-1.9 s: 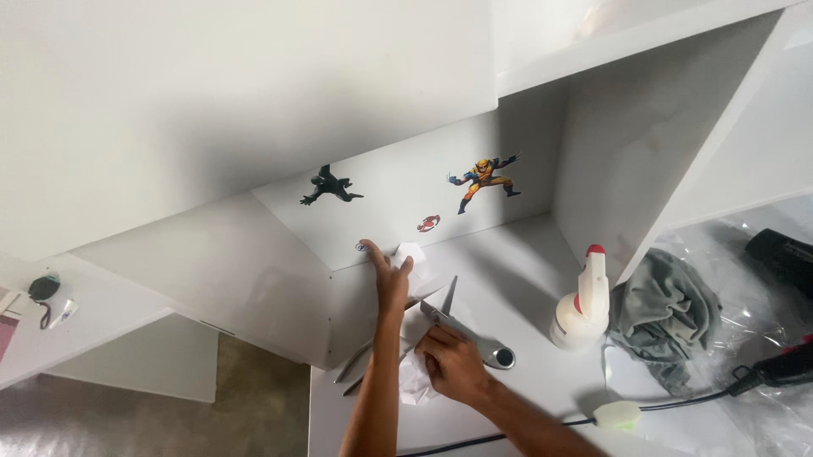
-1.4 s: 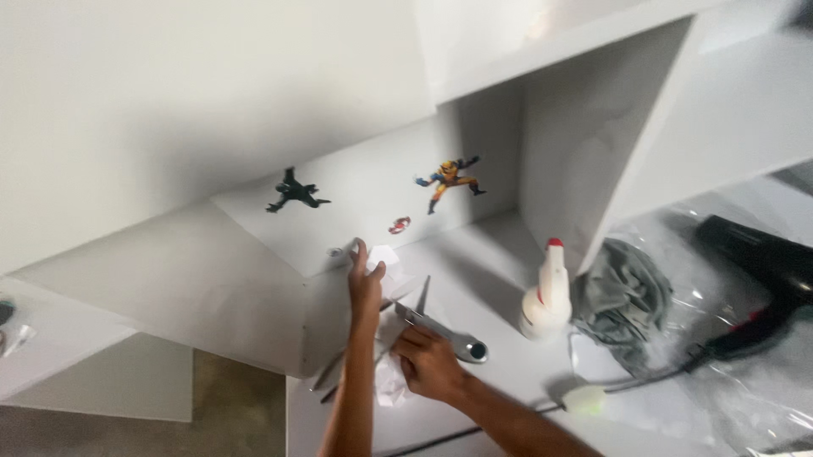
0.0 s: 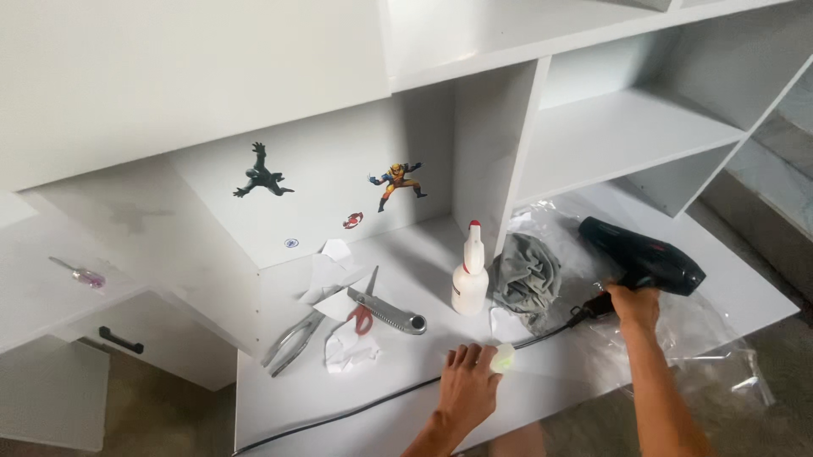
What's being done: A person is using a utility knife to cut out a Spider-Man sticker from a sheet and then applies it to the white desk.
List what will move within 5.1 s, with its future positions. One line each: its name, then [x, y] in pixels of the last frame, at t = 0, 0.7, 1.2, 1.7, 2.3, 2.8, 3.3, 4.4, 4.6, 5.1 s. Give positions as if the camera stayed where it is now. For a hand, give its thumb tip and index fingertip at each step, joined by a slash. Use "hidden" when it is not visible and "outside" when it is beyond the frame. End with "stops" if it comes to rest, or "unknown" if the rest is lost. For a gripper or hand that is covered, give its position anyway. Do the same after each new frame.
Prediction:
black hair dryer: [648, 260] [706, 281] [441, 257] [348, 192] [349, 198] [352, 208] [345, 207] [312, 253] [307, 259] [301, 273]
white and green cord switch: [502, 358] hidden hidden [277, 396] [284, 358] stops
right hand: [607, 287]/[641, 293] [646, 348]/[649, 309] [405, 299]/[395, 277] [329, 231]/[326, 235] [328, 236]/[329, 240] [331, 244]/[331, 245] [331, 248]/[334, 258] [320, 254]/[331, 236] [332, 260]/[331, 237] [317, 286]/[331, 252]

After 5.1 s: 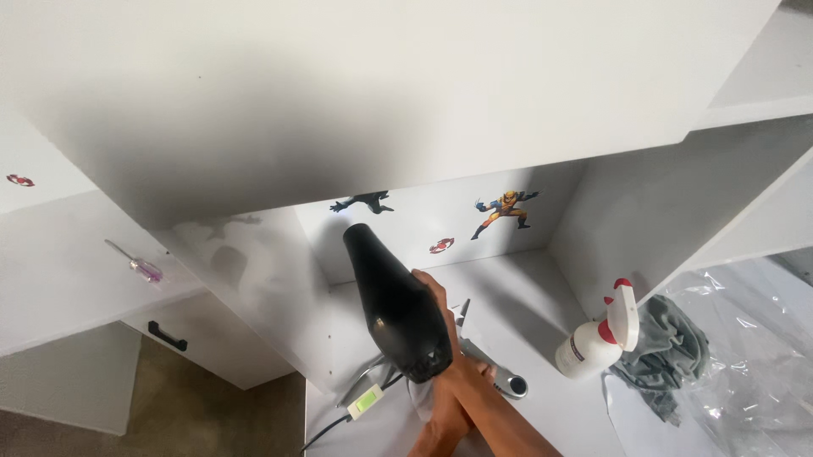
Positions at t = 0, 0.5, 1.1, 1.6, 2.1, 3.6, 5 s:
black hair dryer: [400, 308] [420, 304] [403, 319] [400, 320] [431, 304] [482, 295] [469, 320]
left hand: [489, 378]/[471, 385] [489, 387]/[477, 393] [496, 380]/[490, 383] [492, 380]/[487, 384] [488, 396]/[476, 398] [485, 413]/[482, 417] [328, 166]/[340, 178]
right hand: [408, 320]/[424, 281] [441, 308]/[446, 283] [415, 329]/[428, 293] [410, 329]/[421, 289] [449, 303]/[454, 276] [444, 336]/[449, 334] [444, 336]/[440, 337]

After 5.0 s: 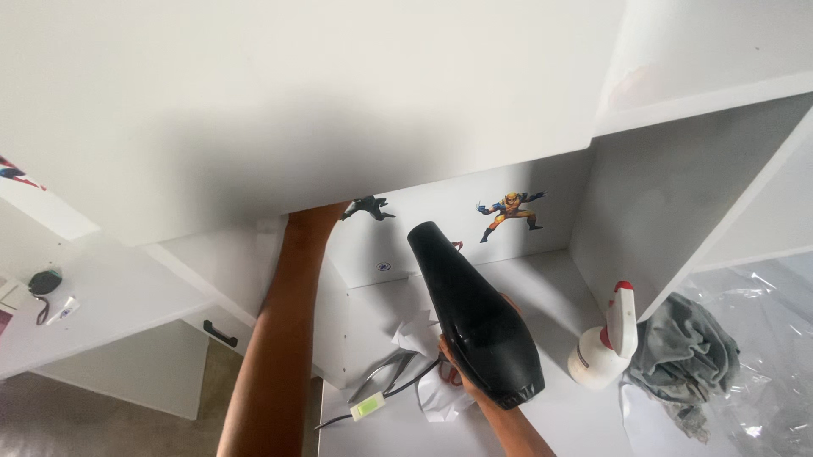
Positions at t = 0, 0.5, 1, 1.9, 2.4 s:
black hair dryer: [480, 324] [473, 321] [478, 299] [483, 301] [472, 300]
left hand: [332, 179]/[341, 191] [333, 153]/[340, 164] [327, 188]/[334, 195] [442, 391]/[449, 391] [452, 399]/[454, 411]
right hand: [455, 340]/[451, 341] [456, 334]/[468, 317] [445, 333]/[434, 329] [448, 332]/[451, 335] [438, 332]/[444, 337]

